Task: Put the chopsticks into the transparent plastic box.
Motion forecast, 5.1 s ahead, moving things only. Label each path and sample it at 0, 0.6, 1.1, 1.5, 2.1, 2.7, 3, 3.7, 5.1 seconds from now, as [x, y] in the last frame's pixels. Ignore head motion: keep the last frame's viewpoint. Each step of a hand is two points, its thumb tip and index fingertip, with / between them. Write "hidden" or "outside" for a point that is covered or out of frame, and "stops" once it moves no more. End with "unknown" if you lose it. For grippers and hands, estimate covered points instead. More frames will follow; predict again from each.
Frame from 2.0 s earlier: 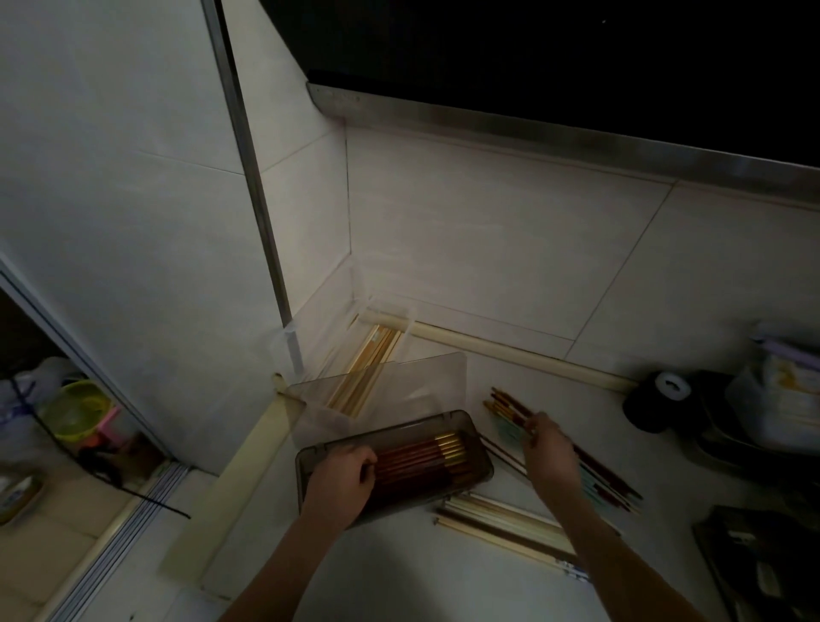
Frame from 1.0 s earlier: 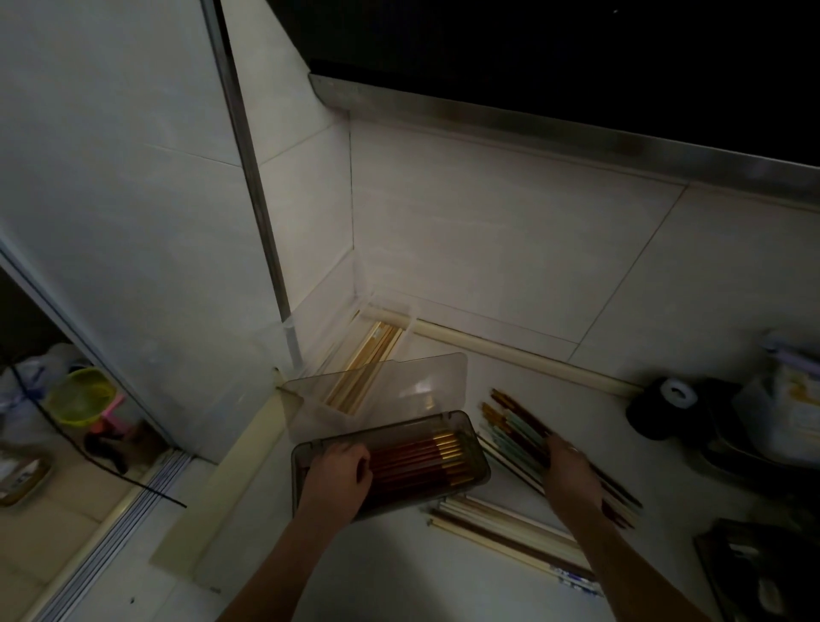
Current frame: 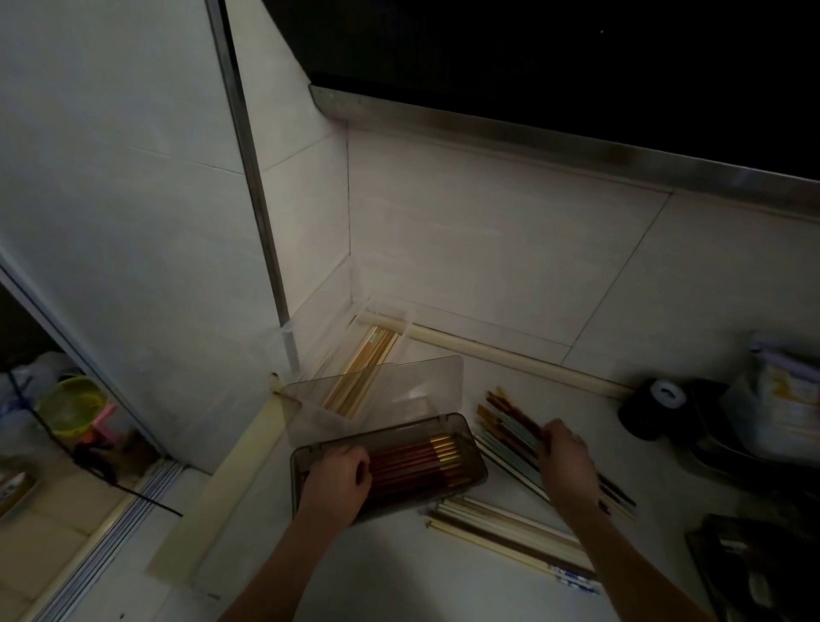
red chopstick with gold tip: [553, 451] [465, 425] [408, 454] hidden hidden hidden hidden hidden hidden
red chopstick with gold tip: hidden hidden hidden hidden [548, 464] [516, 401] [474, 423] [402, 451] hidden
left hand: [367, 465]/[367, 460] [396, 455]/[392, 421] [343, 476]/[363, 458] [325, 478]/[340, 446] [332, 499]/[342, 475] [441, 467]/[444, 436] [414, 452]/[432, 436] [365, 464]/[375, 462] [464, 460]/[469, 422]
right hand: [547, 439]/[543, 436] [463, 424]/[530, 382] [466, 440]/[497, 415] [544, 462]/[548, 446] [553, 476]/[553, 467] [500, 426]/[518, 396] [476, 416]/[522, 392] [439, 475]/[436, 471] [507, 441]/[515, 432]

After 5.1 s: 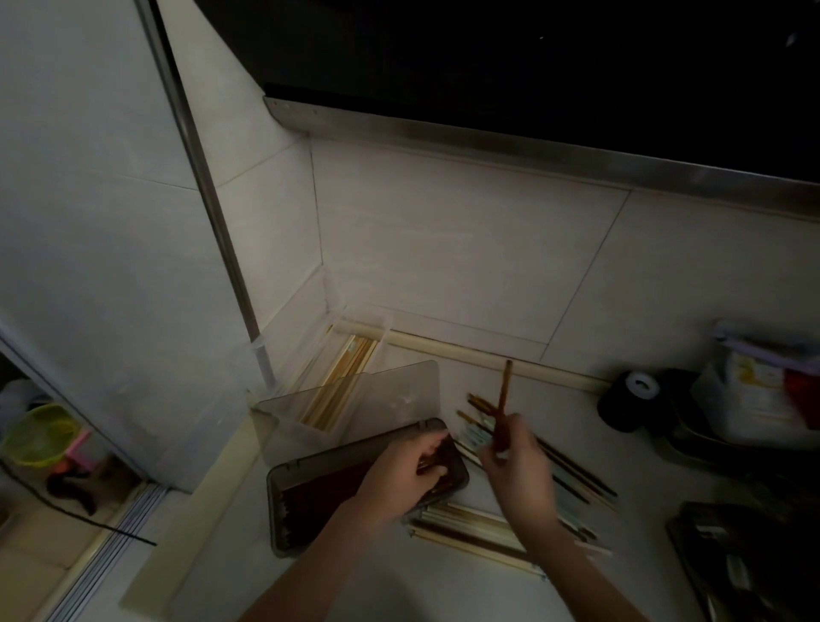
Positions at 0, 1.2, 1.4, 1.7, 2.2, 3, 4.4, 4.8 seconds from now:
red chopstick with gold tip: [501, 413] [387, 471] [386, 473] [386, 473] hidden hidden hidden hidden
red chopstick with gold tip: [524, 458] [524, 458] [524, 458] [524, 458] [524, 458] [524, 458] [528, 452] [498, 406]
left hand: [443, 465]/[447, 427] [350, 480]/[354, 469] [348, 482]/[351, 474] [347, 481]/[351, 474] [349, 473]/[357, 466] [359, 464]/[367, 459] [366, 469]/[374, 461] [400, 460]/[409, 454]
right hand: [486, 444]/[493, 434] [436, 457]/[435, 450] [440, 463]/[427, 454] [455, 460]/[443, 451] [539, 462]/[528, 448] [551, 458]/[541, 457] [546, 459]/[541, 452] [518, 441]/[512, 417]

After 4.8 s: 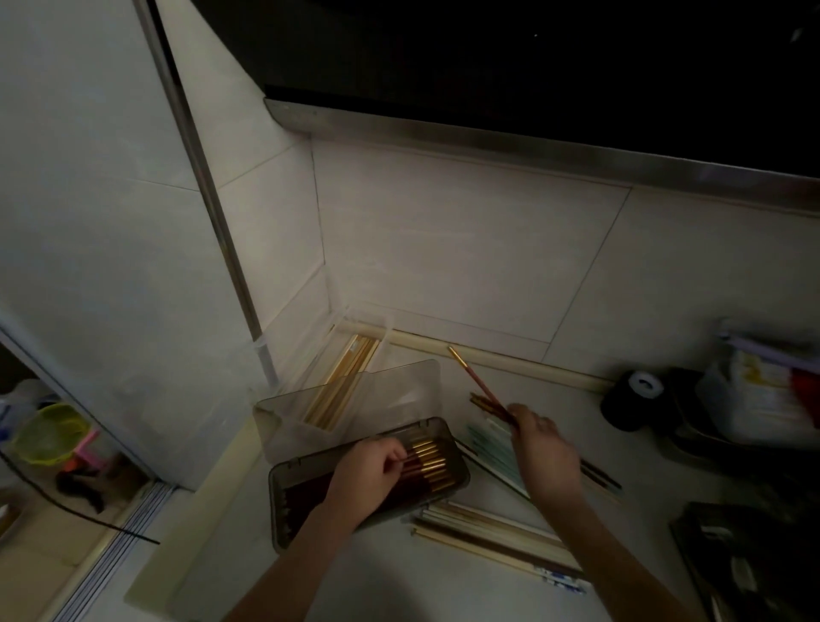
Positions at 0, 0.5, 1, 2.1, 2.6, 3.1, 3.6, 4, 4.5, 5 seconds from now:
red chopstick with gold tip: [498, 405] [430, 420] [390, 453] hidden hidden hidden hidden hidden hidden hidden
red chopstick with gold tip: hidden hidden hidden [544, 442] [538, 449] [531, 446] [497, 381] [420, 441] [373, 465] hidden
left hand: [401, 459]/[410, 453] [415, 444]/[424, 420] [343, 461]/[346, 459] [346, 475]/[358, 462] [371, 464]/[384, 454] [373, 468]/[385, 459] [432, 451]/[433, 418] [348, 461]/[361, 450] [321, 533]/[334, 504] [355, 479]/[369, 474]
right hand: [519, 440]/[513, 416] [423, 428]/[424, 417] [461, 420]/[469, 412] [549, 454]/[547, 430] [568, 467]/[554, 446] [564, 465]/[547, 452] [463, 417]/[467, 410] [455, 410]/[457, 405] [438, 448]/[426, 443] [538, 483]/[532, 494]

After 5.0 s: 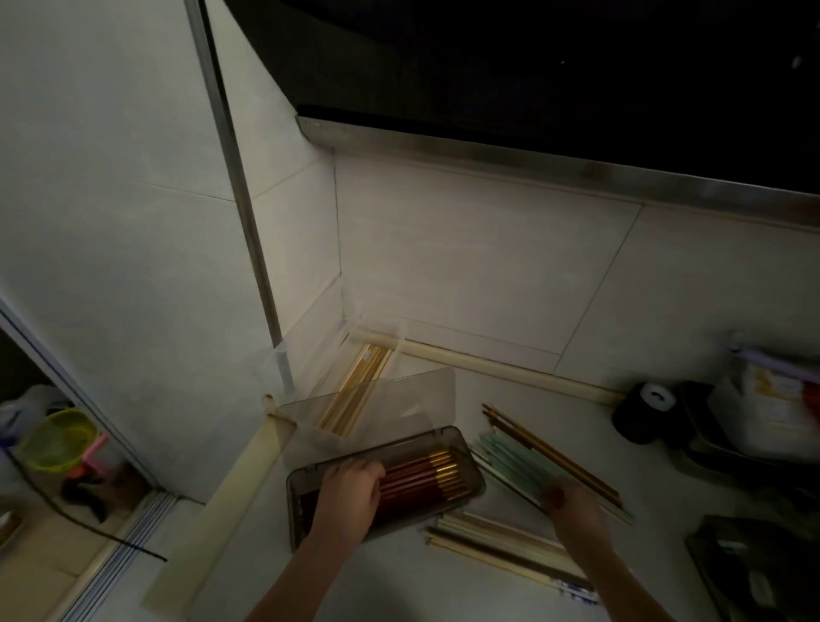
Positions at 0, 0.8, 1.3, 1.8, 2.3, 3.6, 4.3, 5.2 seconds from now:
mint green chopstick: hidden hidden hidden hidden [538, 483] [395, 482] [397, 507] [397, 507]
left hand: [371, 485]/[384, 482] [393, 471]/[397, 467] [390, 486]/[395, 478] [392, 468]/[398, 464] [392, 474]/[397, 472] [364, 485]/[368, 473] [363, 490]/[365, 479] [364, 492]/[364, 484]
right hand: [553, 493]/[546, 505] [534, 464]/[541, 438] [517, 496]/[517, 458] [554, 479]/[551, 461] [549, 478]/[549, 465] [399, 470]/[389, 465] [548, 479]/[543, 461] [543, 476]/[542, 463]

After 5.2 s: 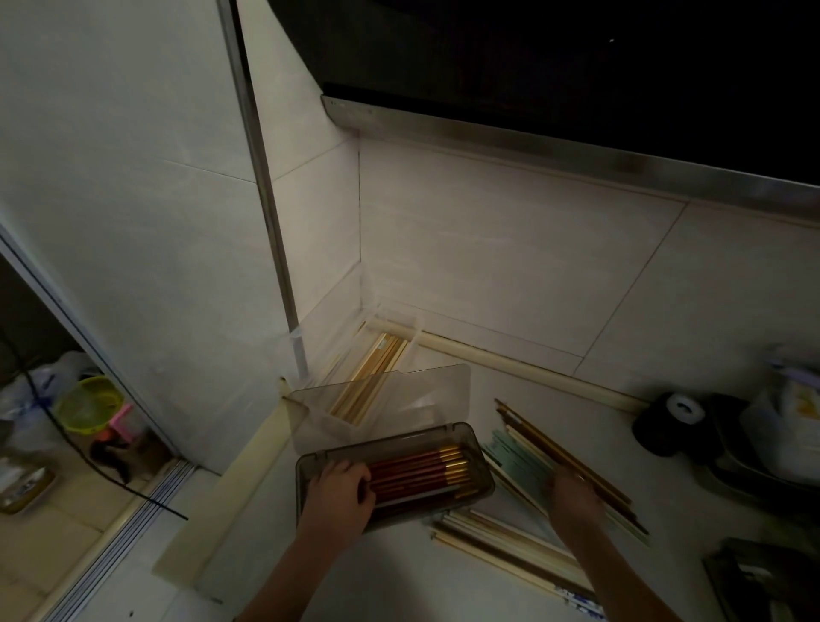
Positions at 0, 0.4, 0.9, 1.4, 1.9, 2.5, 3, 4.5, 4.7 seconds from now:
mint green chopstick: hidden [545, 485] [465, 454] [418, 457] [410, 442] [394, 479] stops
left hand: [371, 482]/[371, 474] [371, 482]/[372, 474] [392, 459]/[387, 418] [365, 453]/[365, 441] [386, 464]/[392, 468] [357, 479]/[361, 477] [355, 482]/[357, 483] [422, 444]/[416, 411] [404, 453]/[412, 443]
right hand: [555, 481]/[555, 467] [552, 542]/[565, 502] [482, 467]/[460, 447] [427, 455]/[419, 452] [415, 439]/[425, 436] [553, 478]/[547, 483] [554, 485]/[558, 473] [472, 446]/[458, 438] [450, 448]/[445, 440]

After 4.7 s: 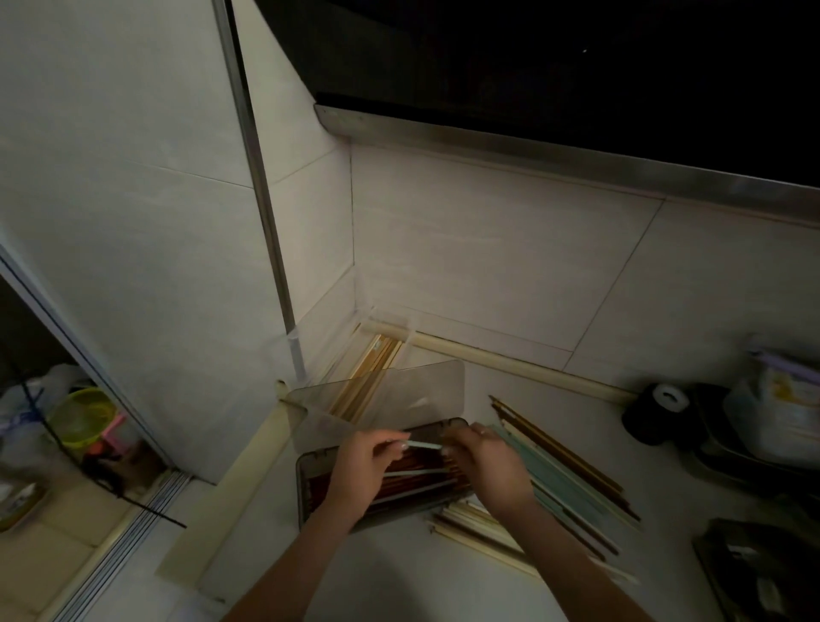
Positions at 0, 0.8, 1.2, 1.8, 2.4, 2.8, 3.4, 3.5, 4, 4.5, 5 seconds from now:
mint green chopstick: [445, 448] [405, 430] [394, 452] [390, 460] [390, 460] [390, 460] [390, 460] [390, 460] [390, 460] hidden hidden
mint green chopstick: hidden hidden hidden [527, 481] [522, 454] [494, 448] [428, 440] [427, 441] [419, 464] [426, 448] [399, 463]
left hand: [402, 448]/[410, 438] [405, 446]/[409, 436] [380, 450]/[391, 444] [389, 460]/[396, 456] [459, 434]/[469, 407] [442, 430]/[448, 421] [374, 430]/[374, 424] [371, 426]/[369, 423] [387, 407]/[386, 406] [422, 440]/[426, 423] [394, 456]/[405, 454]
right hand: [448, 441]/[442, 434] [404, 455]/[402, 453] [478, 429]/[474, 429] [526, 484]/[522, 481] [544, 467]/[532, 451] [509, 459]/[492, 444] [487, 457]/[476, 448] [486, 458]/[473, 448] [412, 440]/[410, 464] [436, 427]/[434, 435] [525, 444]/[523, 441]

